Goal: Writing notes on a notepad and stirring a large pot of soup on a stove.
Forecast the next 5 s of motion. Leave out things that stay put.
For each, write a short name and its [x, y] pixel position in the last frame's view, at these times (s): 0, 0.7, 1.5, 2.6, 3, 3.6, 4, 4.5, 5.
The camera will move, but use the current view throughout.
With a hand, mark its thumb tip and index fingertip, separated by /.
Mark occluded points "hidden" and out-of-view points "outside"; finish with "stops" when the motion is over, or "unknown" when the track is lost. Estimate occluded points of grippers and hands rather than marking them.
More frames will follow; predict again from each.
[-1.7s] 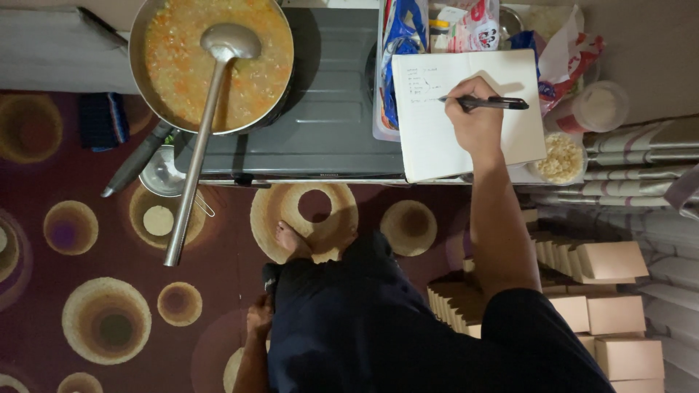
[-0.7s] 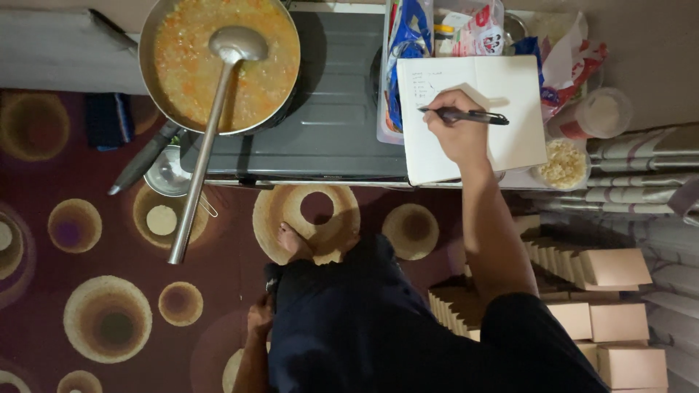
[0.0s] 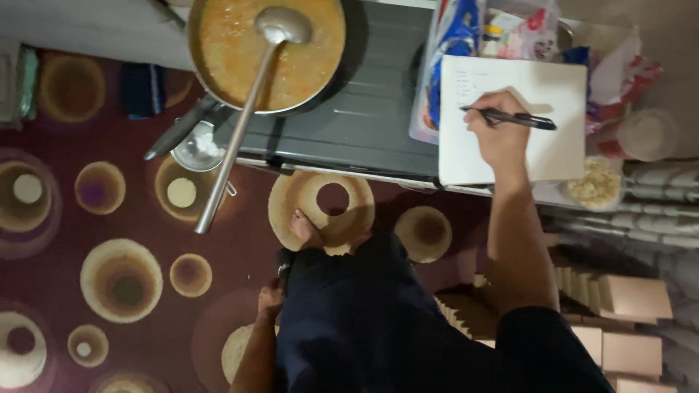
black pen: [510, 117] [515, 116] [512, 118] [515, 117] [514, 118] [518, 117] [525, 121] stops
right hand: [473, 109]/[480, 104] [471, 112]/[480, 106] [473, 111]/[478, 107] [479, 111]/[483, 109] [476, 111]/[481, 110] [483, 110]/[486, 109] stops

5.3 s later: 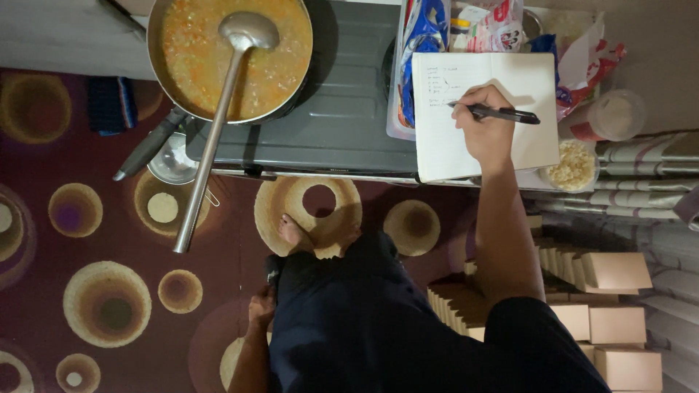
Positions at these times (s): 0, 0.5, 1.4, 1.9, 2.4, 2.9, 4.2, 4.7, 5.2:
black pen: [496, 111] [498, 111] [502, 110] [504, 111] [521, 103] [512, 106] stops
right hand: [459, 108]/[461, 106] [462, 107]/[464, 105] [464, 105]/[469, 106] [465, 107]/[472, 106] [481, 101]/[488, 98] [470, 103]/[475, 101] [470, 106]/[475, 103] [473, 106]/[478, 104] [474, 104]/[481, 104]

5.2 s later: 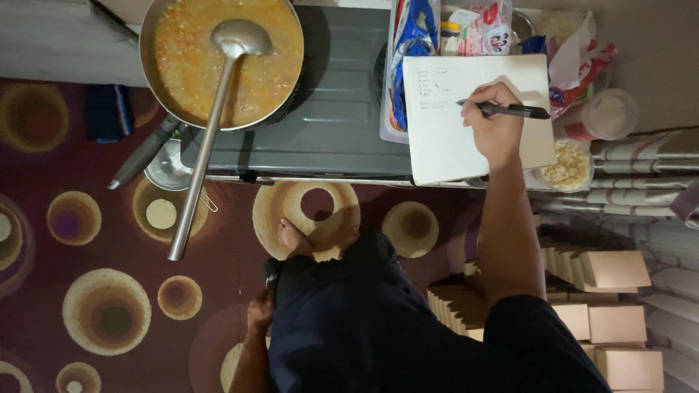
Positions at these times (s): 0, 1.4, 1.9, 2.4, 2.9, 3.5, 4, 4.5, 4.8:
black pen: [506, 108] [501, 108] [532, 115] [354, 174] [354, 140] [344, 128] stops
long steel ladle: [212, 130] [212, 130] [212, 130] [212, 130] [212, 130] [257, 148] [289, 104] [266, 123] [254, 140]
left hand: [274, 290]/[272, 287] [275, 290]/[272, 289] [274, 292]/[274, 284] [275, 291]/[270, 280] [170, 268]/[193, 261] [142, 241]/[149, 230] [137, 154]/[128, 153] [129, 155]/[126, 145] [132, 155]/[124, 147]
right hand: [465, 105]/[471, 104] [461, 105]/[468, 102] [492, 105]/[501, 101] [341, 198]/[349, 173] [330, 165]/[343, 139] [224, 180]/[241, 154] [263, 134]/[277, 106] [249, 135]/[244, 122] [241, 159]/[242, 151]

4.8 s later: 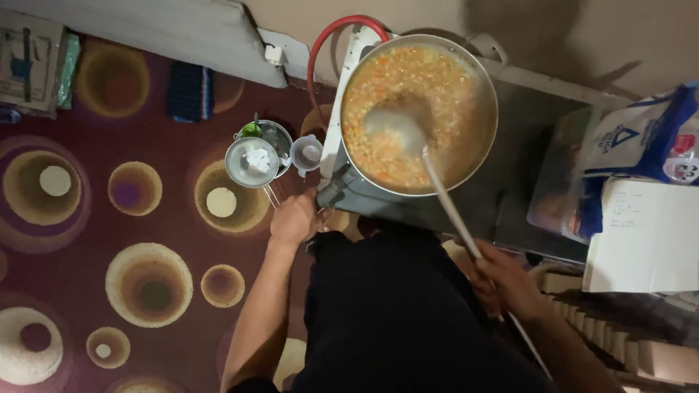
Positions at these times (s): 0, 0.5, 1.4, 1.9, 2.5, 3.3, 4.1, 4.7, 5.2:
long steel ladle: [459, 226] [462, 199] [469, 212] [461, 209] [471, 220] [484, 212] [470, 156] [475, 206] [478, 219]
left hand: [331, 210]/[317, 197] [327, 215]/[316, 196] [326, 218]/[315, 198] [319, 223]/[315, 197] [319, 215]/[315, 197] stops
right hand: [479, 262]/[460, 242] [468, 230]/[459, 205] [469, 246]/[457, 216] [460, 242]/[464, 217] [473, 255]/[470, 223] [476, 229]/[485, 227] [457, 191]/[476, 168] [475, 242]/[478, 207] [474, 228]/[479, 241]

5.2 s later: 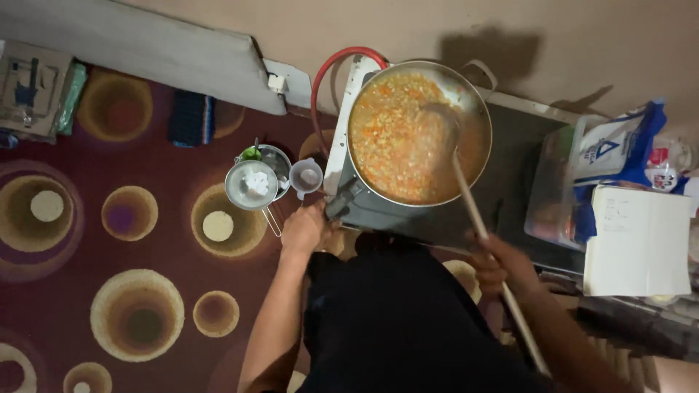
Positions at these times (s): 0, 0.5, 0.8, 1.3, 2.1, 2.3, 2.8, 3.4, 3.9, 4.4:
black pen: [498, 216] [498, 216] [498, 216] [498, 216] outside [678, 269] [660, 253] stops
long steel ladle: [481, 227] [459, 235] [446, 207] [410, 198] stops
left hand: [335, 224]/[327, 208] [343, 223]/[328, 208] [343, 220]/[326, 207] [309, 201]/[317, 207] [383, 343]/[377, 337] [389, 339]/[385, 326] [391, 325]/[384, 321] [398, 328]/[387, 329] [398, 327]/[386, 329] [393, 336]/[388, 332]
right hand: [480, 233]/[485, 245] [465, 276]/[469, 253] [442, 254]/[458, 229] [476, 249]/[487, 244] [680, 304]/[672, 293] [655, 255]/[671, 251] [648, 245]/[657, 245] stops

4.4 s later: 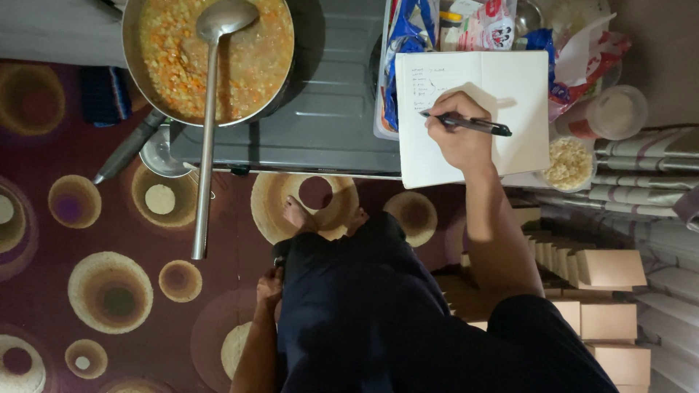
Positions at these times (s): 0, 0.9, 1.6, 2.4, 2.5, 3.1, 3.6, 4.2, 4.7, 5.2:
black pen: [467, 122] [471, 122] [504, 123] [509, 145] [512, 145] [515, 158] [481, 129] [471, 137] [477, 136] [479, 135]
left hand: [282, 274]/[282, 271] [283, 277]/[283, 269] [283, 274]/[285, 268] [286, 275]/[286, 268] [283, 273]/[285, 266] [274, 267]/[275, 272] [284, 279]/[277, 272] [264, 297]/[264, 280] [263, 290]/[264, 274] [270, 286]/[264, 274]
right hand: [431, 115]/[435, 111] [433, 118]/[435, 113] [459, 111]/[469, 110] [469, 132]/[474, 128] [470, 132]/[475, 127] [469, 147]/[475, 144] [443, 122]/[453, 114] [432, 131]/[438, 124] [439, 129]/[444, 124] [442, 128]/[447, 124]

